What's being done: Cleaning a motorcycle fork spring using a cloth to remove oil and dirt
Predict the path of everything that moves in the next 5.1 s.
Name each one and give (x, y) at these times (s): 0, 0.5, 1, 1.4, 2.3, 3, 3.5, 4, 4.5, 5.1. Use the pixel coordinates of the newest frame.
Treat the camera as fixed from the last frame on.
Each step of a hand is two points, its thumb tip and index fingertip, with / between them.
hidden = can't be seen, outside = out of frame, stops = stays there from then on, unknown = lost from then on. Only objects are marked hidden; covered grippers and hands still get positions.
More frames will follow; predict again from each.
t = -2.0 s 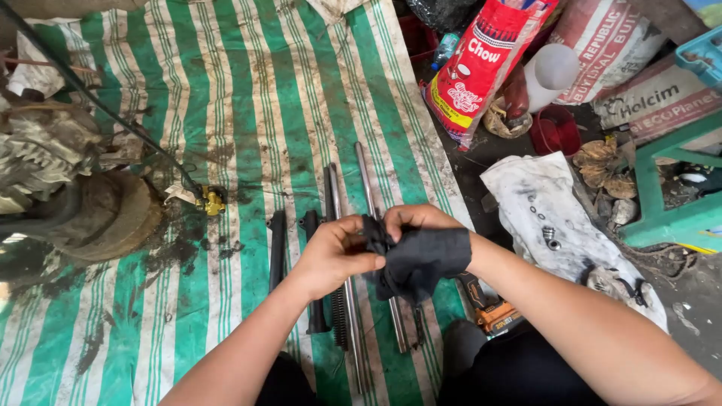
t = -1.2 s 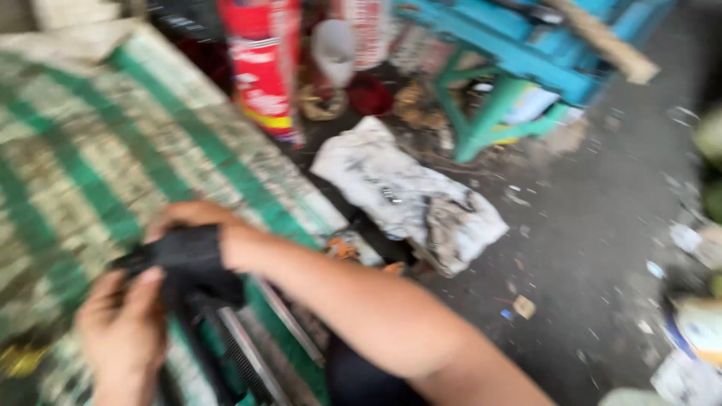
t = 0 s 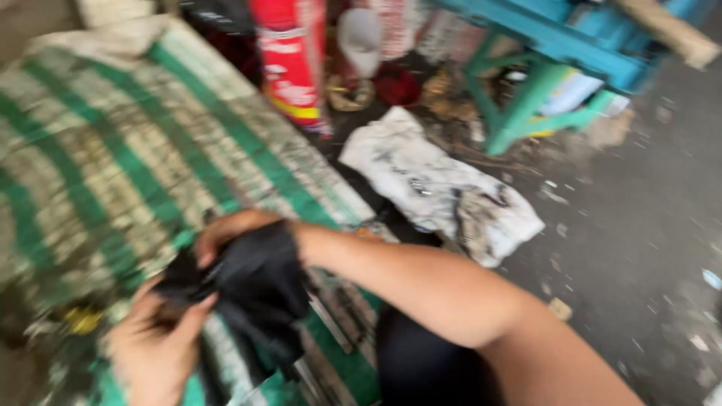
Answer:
black cloth: (250, 282) (247, 259) (244, 268) (258, 241) (251, 261) (242, 265) (245, 263) (208, 316) (208, 284) (214, 308)
short metal coil spring: hidden (201, 269) (202, 269) (209, 262) (175, 264) (172, 290) (161, 299) (182, 280) (155, 275) (187, 242)
left hand: (208, 293)/(186, 311) (179, 296)/(165, 299) (199, 285)/(186, 282) (194, 290)/(175, 283) (164, 279)/(144, 270) (161, 283)/(166, 253) (144, 286)/(155, 278) (156, 281)/(159, 270) (168, 286)/(150, 261) (145, 289)/(137, 258)
right hand: (217, 262)/(207, 261) (234, 252)/(214, 243) (213, 270)/(206, 256) (245, 226)/(229, 225) (241, 236)/(226, 211) (247, 230)/(250, 226) (262, 220)/(247, 206) (202, 268)/(197, 251) (193, 242)/(185, 239) (200, 235)/(194, 225)

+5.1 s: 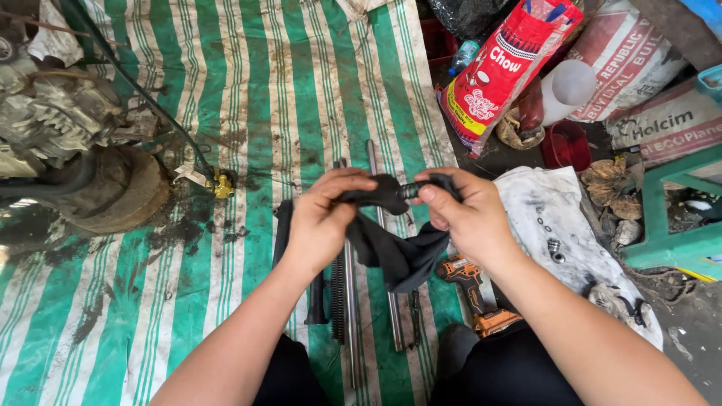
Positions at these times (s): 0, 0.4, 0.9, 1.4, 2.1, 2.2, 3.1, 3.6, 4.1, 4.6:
black cloth: (399, 255) (396, 269) (395, 255) (395, 260) (393, 264) (393, 261) (399, 260) (394, 269) (397, 271) (396, 264)
short metal coil spring: (411, 192) (392, 208) (387, 202) (391, 211) (390, 203) (392, 208) (396, 208) (389, 199) (398, 213) (397, 213)
left hand: (359, 208)/(375, 183) (393, 218)/(395, 193) (382, 213)/(384, 187) (388, 219)/(392, 195) (388, 215)/(388, 193) (388, 216)/(389, 195) (392, 217)/(391, 196) (385, 212)/(383, 193) (394, 222)/(396, 202) (393, 221)/(394, 202)
right hand: (421, 192)/(417, 181) (416, 204)/(400, 194) (424, 212)/(420, 201) (418, 222)/(414, 206) (416, 221)/(413, 209) (418, 219)/(414, 200) (420, 205)/(418, 201) (410, 217)/(410, 202) (420, 214)/(417, 209) (417, 210)/(419, 206)

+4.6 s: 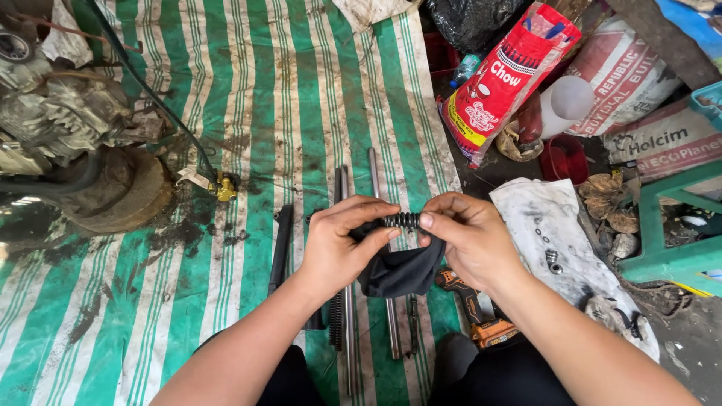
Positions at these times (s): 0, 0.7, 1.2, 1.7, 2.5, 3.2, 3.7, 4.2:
black cloth: (399, 270) (402, 267) (395, 258) (406, 286) (409, 276) (407, 267) (390, 247) (408, 279)
left hand: (397, 227)/(400, 209) (398, 229)/(402, 208) (391, 217)/(394, 201) (399, 230)/(400, 210) (399, 232)/(403, 212) (396, 229)/(399, 209) (390, 218)/(390, 198) (397, 229)/(402, 210)

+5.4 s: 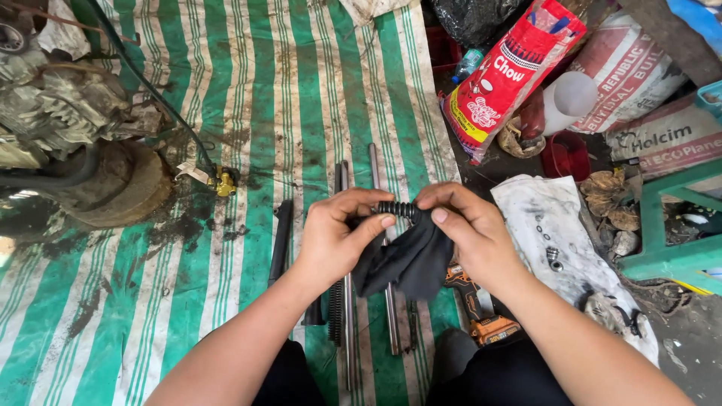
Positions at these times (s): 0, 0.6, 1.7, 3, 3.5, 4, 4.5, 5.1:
black cloth: (408, 259) (401, 263) (397, 261) (397, 262) (392, 265) (385, 262) (388, 263) (396, 277)
short metal coil spring: (397, 209) (398, 211) (403, 215) (408, 219) (398, 223) (400, 224) (413, 228) (416, 235)
left hand: (391, 217)/(392, 196) (393, 219)/(392, 198) (396, 231)/(396, 201) (362, 207)/(366, 203) (388, 210)/(393, 207) (344, 179)/(351, 181) (389, 225)/(395, 217) (365, 203)/(365, 206)
right hand: (425, 217)/(422, 203) (433, 225)/(416, 201) (416, 230)/(411, 205) (420, 230)/(418, 212) (400, 233)/(395, 217) (404, 229)/(399, 234) (404, 236)/(396, 209) (401, 242)/(400, 226)

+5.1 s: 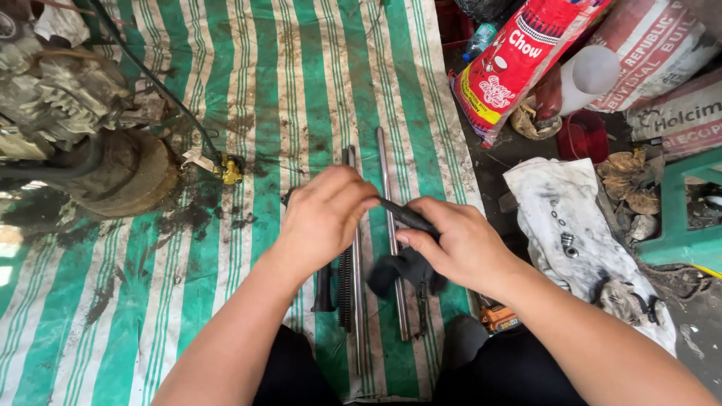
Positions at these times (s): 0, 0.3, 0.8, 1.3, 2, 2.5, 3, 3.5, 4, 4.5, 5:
black cloth: (404, 268) (450, 253) (416, 239) (424, 269) (422, 285) (418, 243) (407, 278) (421, 265) (440, 294) (432, 280) (400, 256)
short metal coil spring: (424, 224) (394, 199) (388, 207) (391, 206) (427, 218) (442, 213) (422, 223) (403, 234) (407, 240) (380, 224) (409, 230)
left hand: (370, 193)/(370, 195) (363, 191)/(363, 197) (396, 216)/(391, 197) (391, 216)/(387, 192) (377, 205)/(379, 203) (382, 221)/(381, 171) (372, 224)/(353, 220) (407, 256)/(409, 205) (399, 243)/(402, 230) (391, 236)/(392, 215) (388, 229)/(389, 224)
right hand: (408, 232)/(407, 215) (427, 214)/(426, 190) (430, 206)/(422, 208) (409, 222)/(412, 191) (411, 224)/(408, 214) (422, 215)/(416, 197) (402, 240)/(404, 243) (421, 252)/(417, 210) (424, 235)/(430, 260) (424, 272)/(411, 214) (395, 248)/(390, 212)

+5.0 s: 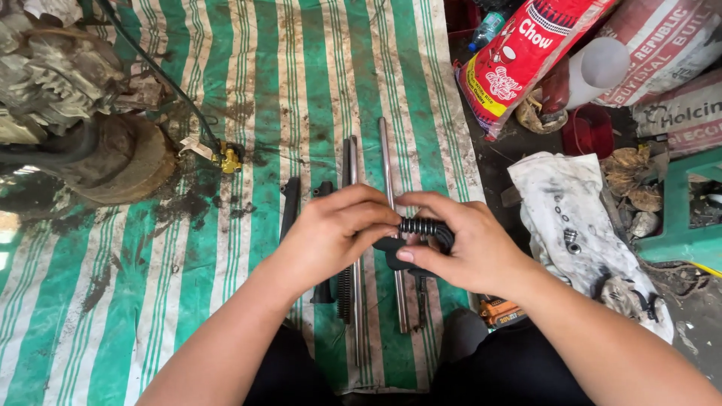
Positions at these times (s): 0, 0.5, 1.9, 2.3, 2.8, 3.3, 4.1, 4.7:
black cloth: (408, 253) (439, 272) (438, 263) (413, 264) (428, 268) (373, 228) (433, 279) (444, 273)
short metal coil spring: (417, 226) (439, 224) (406, 226) (414, 222) hidden hidden (413, 239) (415, 236)
left hand: (396, 224)/(398, 219) (365, 206)/(362, 202) (408, 243)/(400, 216) (399, 218)/(403, 219) (328, 178)/(335, 182) (271, 124)/(278, 138) (416, 254)/(421, 223) (410, 267)/(415, 207)
right hand: (403, 243)/(398, 206) (431, 228)/(424, 223) (410, 247)/(410, 196) (407, 226)/(409, 213) (423, 229)/(428, 256) (390, 232)/(389, 261) (424, 250)/(420, 223) (419, 253)/(426, 235)

